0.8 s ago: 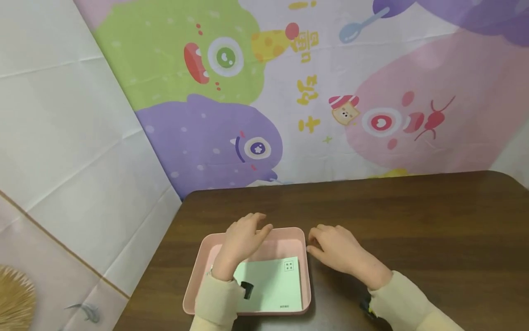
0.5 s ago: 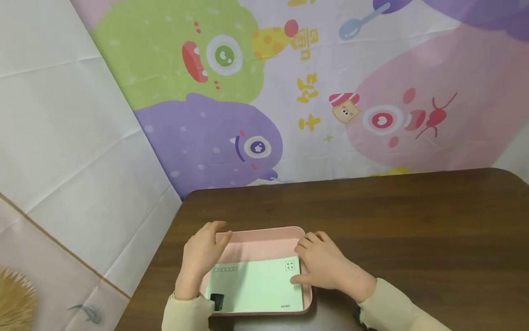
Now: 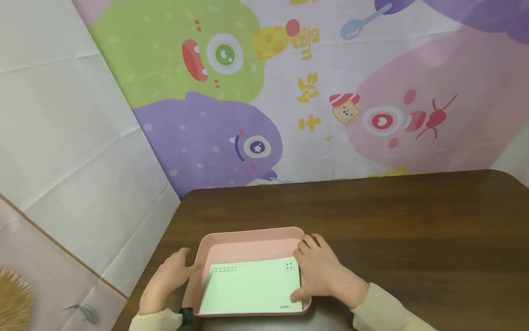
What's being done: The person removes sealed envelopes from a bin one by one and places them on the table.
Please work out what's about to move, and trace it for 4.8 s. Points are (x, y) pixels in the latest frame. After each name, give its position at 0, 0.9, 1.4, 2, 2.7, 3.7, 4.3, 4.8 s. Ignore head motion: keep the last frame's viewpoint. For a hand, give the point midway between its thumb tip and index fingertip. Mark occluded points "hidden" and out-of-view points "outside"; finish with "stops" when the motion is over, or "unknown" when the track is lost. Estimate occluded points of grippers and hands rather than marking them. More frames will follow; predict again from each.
light green envelope: (252, 285) (249, 281) (246, 274) (255, 259) (262, 245) (260, 224) (271, 203) (272, 214)
left hand: (198, 251) (200, 271) (199, 269) (200, 274) stops
right hand: (289, 270) (288, 269) (289, 263) (287, 251) (294, 242) (299, 221) (303, 205) (301, 212)

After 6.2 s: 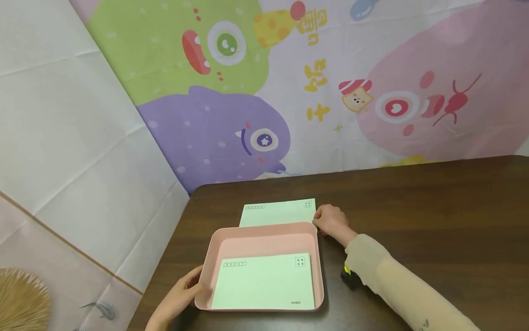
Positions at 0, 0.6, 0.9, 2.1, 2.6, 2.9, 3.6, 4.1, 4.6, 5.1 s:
light green envelope: (264, 281) (264, 281) (264, 281) (264, 281) (264, 280) (263, 279) (260, 276) (255, 271) (256, 267) (263, 246)
right hand: (310, 217) (307, 214) (296, 230) (297, 272) (299, 269) (300, 268) (293, 263) (293, 246) (296, 255) (298, 229)

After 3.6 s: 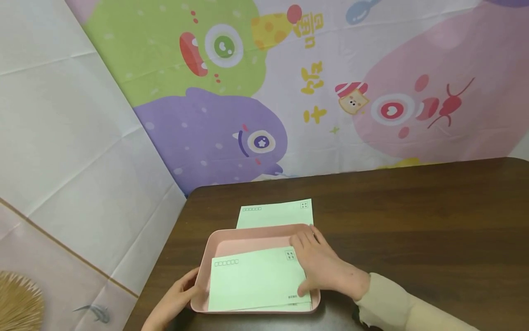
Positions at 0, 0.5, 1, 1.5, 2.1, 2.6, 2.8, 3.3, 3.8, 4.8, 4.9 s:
light green envelope: (256, 278) (252, 273) (252, 269) (260, 248) (289, 211) (314, 189) (324, 183) (345, 179) (353, 182) (349, 185) (349, 185)
right hand: (290, 264) (290, 248) (293, 257) (295, 231) (324, 201) (349, 184) (359, 180) (379, 179) (385, 182) (374, 185) (374, 185)

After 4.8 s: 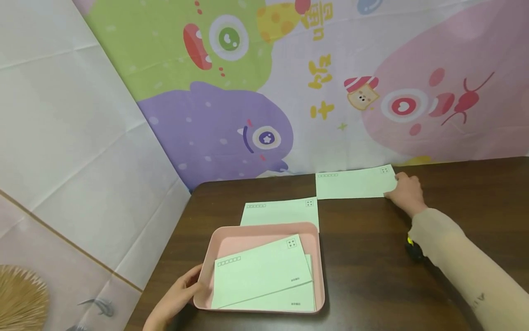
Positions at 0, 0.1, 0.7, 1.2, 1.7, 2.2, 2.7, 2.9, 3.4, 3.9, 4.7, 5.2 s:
right hand: (382, 184) (382, 184) (380, 187) (380, 188) (346, 207) (303, 243) (292, 251) (293, 251) (292, 249) stops

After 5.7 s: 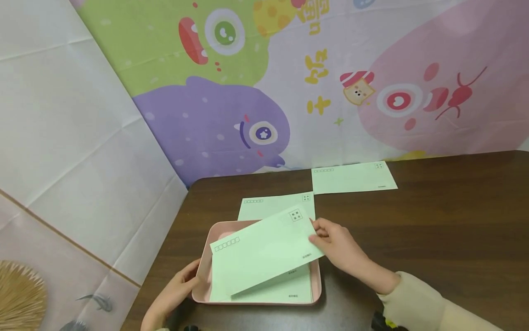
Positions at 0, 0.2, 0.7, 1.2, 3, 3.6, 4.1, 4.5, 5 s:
light green envelope: (266, 250) (272, 246) (289, 227) (312, 205) (364, 202) (361, 208) stops
right hand: (304, 233) (310, 229) (326, 216) (349, 200) (397, 199) (393, 205) (396, 208) stops

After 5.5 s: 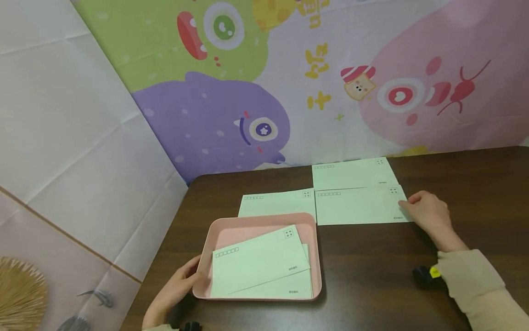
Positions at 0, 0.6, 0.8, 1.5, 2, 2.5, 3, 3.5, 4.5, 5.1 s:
right hand: (394, 201) (378, 194) (371, 195) (327, 220) (300, 236) (294, 247) (296, 249) (294, 242) (294, 241) (299, 225)

